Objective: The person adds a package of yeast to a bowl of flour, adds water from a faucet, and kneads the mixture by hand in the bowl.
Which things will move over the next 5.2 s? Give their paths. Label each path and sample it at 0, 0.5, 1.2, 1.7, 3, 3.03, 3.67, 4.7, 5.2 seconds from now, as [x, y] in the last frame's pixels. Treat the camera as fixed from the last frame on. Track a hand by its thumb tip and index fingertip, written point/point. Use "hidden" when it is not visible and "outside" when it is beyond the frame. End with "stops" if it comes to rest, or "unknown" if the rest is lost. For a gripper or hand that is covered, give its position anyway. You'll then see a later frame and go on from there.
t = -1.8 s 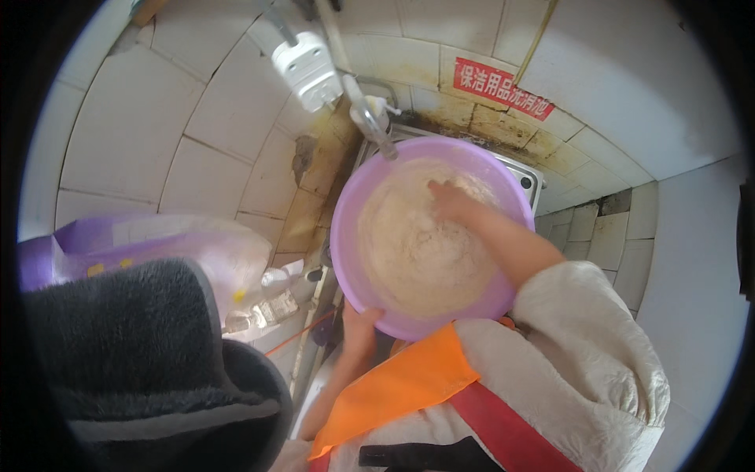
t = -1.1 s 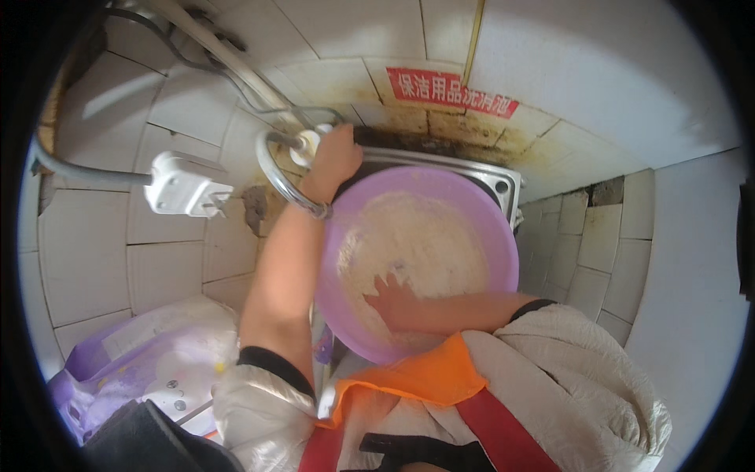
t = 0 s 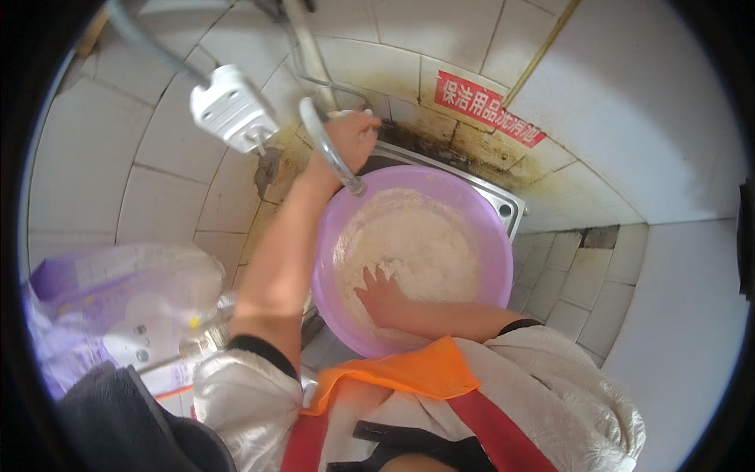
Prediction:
purple plastic bowl: [412, 261] [407, 285] [400, 305] [407, 359] [503, 463] [503, 463] [519, 457] [572, 453] outside
shaggy flour dough: [408, 260] [407, 284] [406, 294] [408, 341] [492, 434] [494, 435] [513, 426] [553, 403] outside
small faucet handle: [367, 116] hidden hidden [342, 167] hidden hidden hidden hidden hidden
left hand: [368, 140]/[365, 127] [321, 306]/[313, 286] [352, 363]/[351, 346] [359, 412]/[358, 392] [474, 458]/[478, 455] [478, 457]/[481, 454] [527, 424]/[529, 423] [615, 429]/[607, 429] outside
right hand: [374, 311]/[359, 287] [385, 267]/[357, 261] [412, 309]/[394, 292] [403, 386]/[378, 359] [496, 430]/[504, 421] [489, 431]/[497, 420] [521, 427]/[529, 425] [546, 419]/[536, 423] outside

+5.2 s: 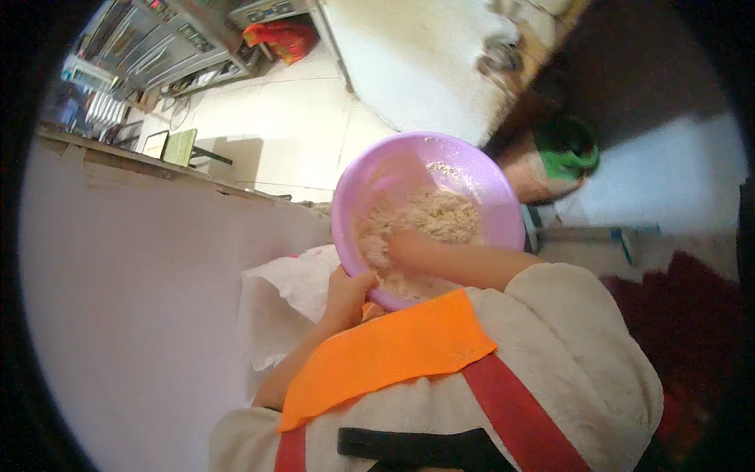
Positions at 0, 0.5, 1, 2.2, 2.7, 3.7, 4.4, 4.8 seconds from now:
purple plastic bowl: [427, 222] [319, 86] [234, 56] [130, 105] [104, 141] [81, 252] [85, 325] [102, 352]
shaggy flour dough: [419, 234] [331, 106] [260, 75] [147, 112] [116, 142] [85, 250] [91, 325] [103, 347]
left hand: [370, 273]/[368, 260] [278, 132]/[279, 130] [223, 90]/[224, 94] [127, 120]/[130, 124] [104, 151]/[107, 155] [83, 249]/[86, 252] [83, 317]/[86, 323] [101, 365]/[104, 369]
right hand: [405, 260]/[401, 251] [301, 146]/[293, 142] [252, 76]/[250, 74] [150, 108]/[153, 110] [119, 140]/[120, 141] [83, 247]/[85, 251] [90, 316]/[89, 324] [101, 359]/[104, 361]

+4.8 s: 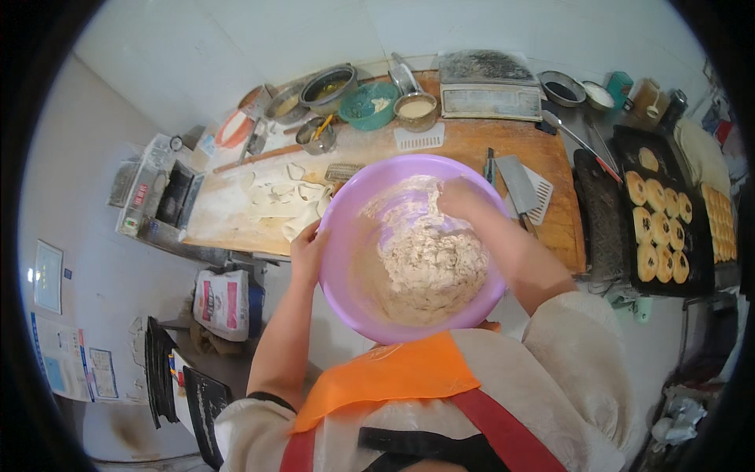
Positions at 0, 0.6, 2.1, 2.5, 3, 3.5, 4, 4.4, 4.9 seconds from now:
purple plastic bowl: [414, 249] [410, 210] [393, 201] [396, 200] [392, 200] [397, 200] [391, 201] [391, 202] [402, 200]
shaggy flour dough: [429, 265] [436, 237] [414, 224] [410, 228] [405, 236] [411, 247] [434, 263] [421, 254] [432, 256]
left hand: [328, 234]/[326, 222] [358, 180]/[361, 176] [360, 179]/[366, 173] [361, 178]/[367, 172] [358, 179]/[363, 173] [362, 180]/[368, 175] [359, 178]/[365, 173] [362, 179]/[366, 172] [362, 184]/[365, 178]
right hand: [447, 203]/[446, 195] [411, 266]/[410, 260] [418, 225]/[421, 227] [412, 236]/[416, 221] [420, 263]/[420, 243] [400, 216]/[402, 220] [434, 283]/[438, 270] [414, 225]/[431, 218] [452, 221]/[461, 212]

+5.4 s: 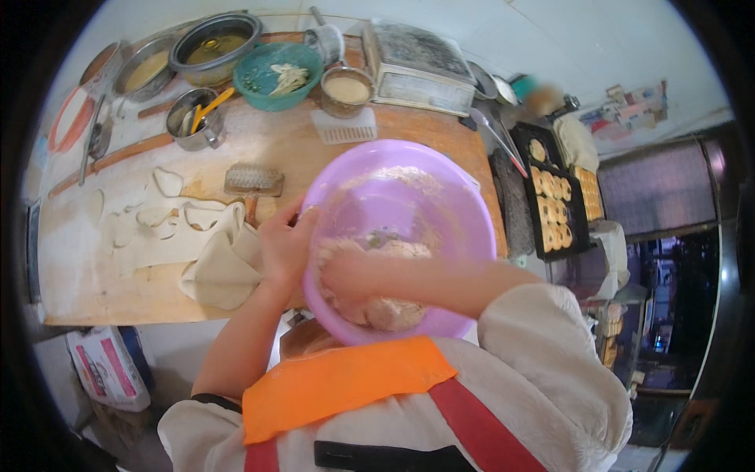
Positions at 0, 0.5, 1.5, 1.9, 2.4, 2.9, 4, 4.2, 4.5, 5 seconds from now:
purple plastic bowl: [399, 242] [401, 235] [397, 226] [387, 231] [390, 241] [386, 232] [374, 227] [381, 228] stops
shaggy flour dough: [380, 281] [379, 271] [386, 257] [378, 262] [377, 274] [373, 261] [356, 252] [365, 251] [360, 264] [369, 260]
left hand: [312, 210]/[304, 197] [313, 218]/[304, 200] [315, 203]/[311, 191] [348, 150]/[338, 148] [340, 163]/[330, 167] [326, 167]/[313, 175] [306, 187]/[290, 179] [310, 177]/[302, 176] [313, 185]/[309, 183] [319, 183]/[313, 181]
right hand: [331, 287]/[332, 268] [361, 216]/[366, 211] [409, 193]/[402, 183] [354, 217]/[346, 207] [382, 312]/[378, 298] [369, 223]/[367, 209] [391, 217]/[373, 203] [410, 233]/[406, 226] [396, 269]/[385, 260] [394, 251]/[392, 247]

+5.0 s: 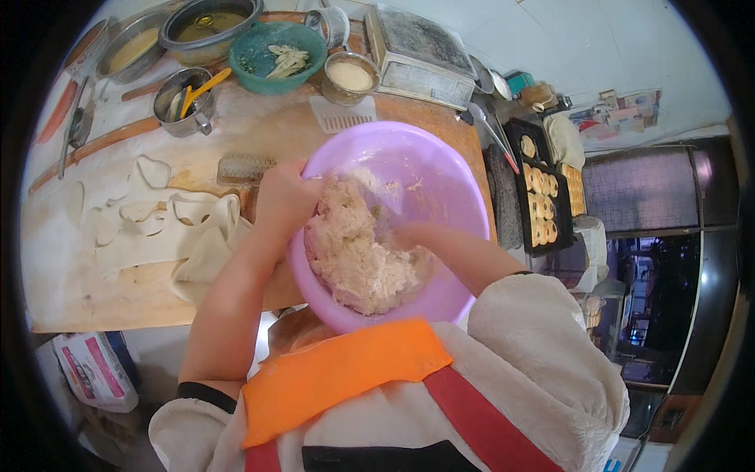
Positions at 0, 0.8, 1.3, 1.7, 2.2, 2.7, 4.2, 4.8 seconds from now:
shaggy flour dough: [360, 251] [360, 256] [371, 244] [364, 258] [369, 250] [369, 245] [384, 251] [383, 244]
right hand: [386, 243]/[383, 238] [394, 183]/[378, 180] [383, 197]/[383, 189] [376, 276]/[371, 266] [392, 262]/[387, 253] [345, 268]/[345, 262] [402, 273]/[401, 267] [410, 212]/[408, 204]

